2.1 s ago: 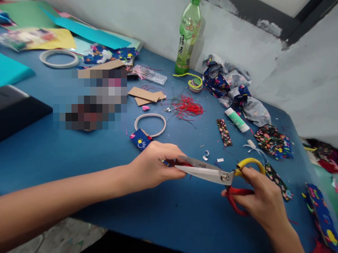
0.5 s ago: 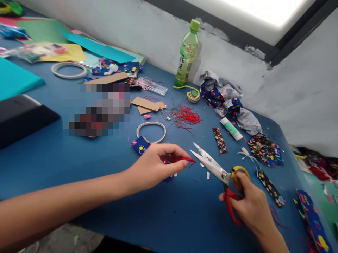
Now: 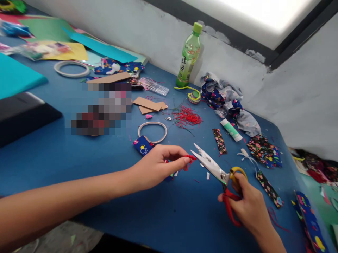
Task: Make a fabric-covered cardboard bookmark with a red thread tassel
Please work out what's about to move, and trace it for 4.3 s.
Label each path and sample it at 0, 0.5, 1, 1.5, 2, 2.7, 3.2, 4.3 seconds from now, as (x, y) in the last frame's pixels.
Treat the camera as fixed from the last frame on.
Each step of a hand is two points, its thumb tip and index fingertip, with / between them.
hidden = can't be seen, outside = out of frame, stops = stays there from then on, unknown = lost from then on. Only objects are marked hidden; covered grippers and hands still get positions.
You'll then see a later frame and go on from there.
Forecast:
scissors with red and yellow handles: (223, 176) (222, 178) (224, 181) (222, 184) (222, 185) (220, 186) (223, 187) (213, 164)
small red thread tassel: (189, 159) (189, 161) (189, 162) (184, 165) (181, 167) (180, 167) (184, 167) (197, 191)
left hand: (191, 159)/(189, 168) (190, 163)/(193, 169) (191, 164)/(192, 168) (186, 165)/(193, 171) (186, 167)/(190, 173) (186, 168)/(189, 175) (189, 168)/(193, 174) (194, 192)/(198, 195)
right hand: (220, 190)/(228, 177) (222, 191)/(227, 175) (222, 194)/(224, 180) (222, 194)/(229, 181) (218, 194)/(230, 181) (216, 199)/(231, 191) (215, 197)/(230, 192) (201, 198)/(197, 195)

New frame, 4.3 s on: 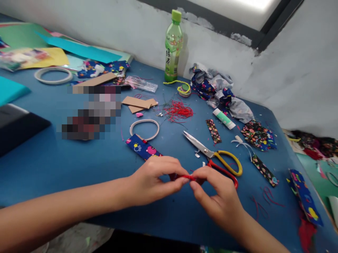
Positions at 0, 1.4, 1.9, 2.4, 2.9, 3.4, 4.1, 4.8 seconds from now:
left hand: (186, 179)/(190, 181) (187, 182)/(190, 185) (187, 184)/(189, 186) (185, 183)/(186, 189) (188, 180)/(190, 185) stops

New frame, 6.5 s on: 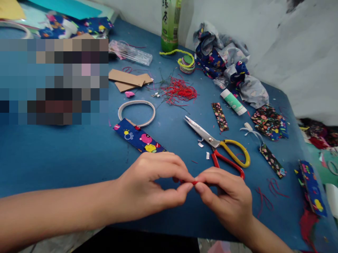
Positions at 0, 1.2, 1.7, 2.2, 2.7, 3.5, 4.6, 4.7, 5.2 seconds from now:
small red thread tassel: (194, 183) (193, 181) (192, 175) (195, 176) (198, 175) (196, 178) (192, 184) (193, 185) (198, 184)
left hand: (191, 184)/(194, 185) (189, 178)/(192, 185) (185, 170)/(188, 177) (188, 173)/(193, 178) (189, 171)/(191, 176) (192, 182)/(196, 178) (190, 179)/(193, 182) (191, 179)/(194, 182) (196, 178)/(198, 179)
right hand: (195, 184)/(193, 187) (195, 181)/(193, 185) (193, 182)/(190, 179) (194, 179)/(190, 181) (203, 178)/(199, 186) (197, 183)/(199, 193) (193, 181)/(195, 181) (195, 181)/(194, 182) (205, 173)/(202, 179)

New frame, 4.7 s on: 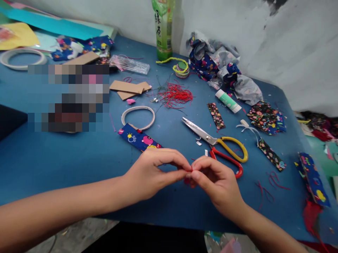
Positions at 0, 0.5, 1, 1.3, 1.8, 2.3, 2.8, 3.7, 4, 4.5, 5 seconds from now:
small red thread tassel: (190, 178) (194, 175) (195, 175) (195, 169) (186, 165) (186, 170) (190, 161) (187, 160) (187, 159) (188, 159) (189, 161)
left hand: (188, 173)/(191, 174) (192, 171)/(194, 171) (189, 170)/(189, 177) (192, 165)/(192, 165) (188, 159)/(190, 155) (186, 160)/(188, 165) (189, 161)/(189, 162) (183, 159)/(186, 164) (189, 158)/(187, 166) (188, 156)/(185, 161) (189, 162)/(189, 164)
right hand: (191, 173)/(191, 175) (200, 166)/(197, 171) (202, 167)/(199, 177) (202, 165)/(198, 173) (192, 155)/(189, 158) (190, 160)/(188, 166) (190, 162)/(187, 157) (191, 162)/(184, 160) (191, 163)/(185, 159) (196, 158)/(192, 161) (194, 161)/(191, 163)

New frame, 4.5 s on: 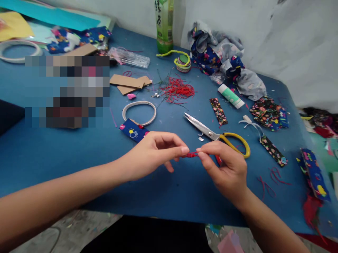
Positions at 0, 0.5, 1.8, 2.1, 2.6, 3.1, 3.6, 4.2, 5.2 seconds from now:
small red thread tassel: (191, 155) (192, 156) (198, 158) (194, 157) (197, 161) (195, 163) (184, 158) (191, 159) (188, 160)
left hand: (191, 151)/(188, 156) (192, 157)/(192, 160) (188, 142)/(185, 143) (188, 139)/(189, 139) (190, 163)/(197, 159) (191, 161)/(194, 162) (189, 155)/(190, 152) (192, 162)/(188, 160) (191, 162)/(186, 146)
right hand: (199, 153)/(196, 157) (198, 156)/(195, 158) (207, 156)/(207, 164) (202, 158)/(202, 165) (201, 158)/(199, 164) (197, 161)/(196, 166) (195, 163)/(194, 168) (195, 162)/(189, 160) (188, 164)/(187, 162)

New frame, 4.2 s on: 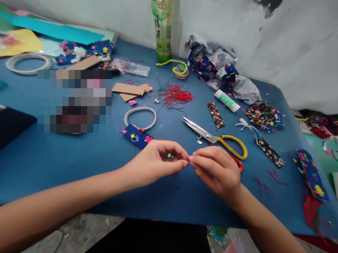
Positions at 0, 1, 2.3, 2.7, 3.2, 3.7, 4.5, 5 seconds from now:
small red thread tassel: (189, 161) (187, 162) (187, 158) (190, 164) (193, 174) (189, 157) (182, 160) (182, 162)
left hand: (190, 163)/(186, 162) (189, 164)/(184, 149) (185, 151)/(188, 150) (186, 157)/(190, 158) (187, 162)/(190, 167) (187, 164)/(187, 166) (183, 169)/(181, 173) (182, 173)/(181, 176)
right hand: (193, 164)/(187, 161) (187, 166)/(185, 163) (189, 153)/(187, 156) (189, 158)/(188, 163) (187, 167)/(188, 172) (190, 165)/(186, 165) (188, 168)/(181, 167) (186, 170)/(182, 172)

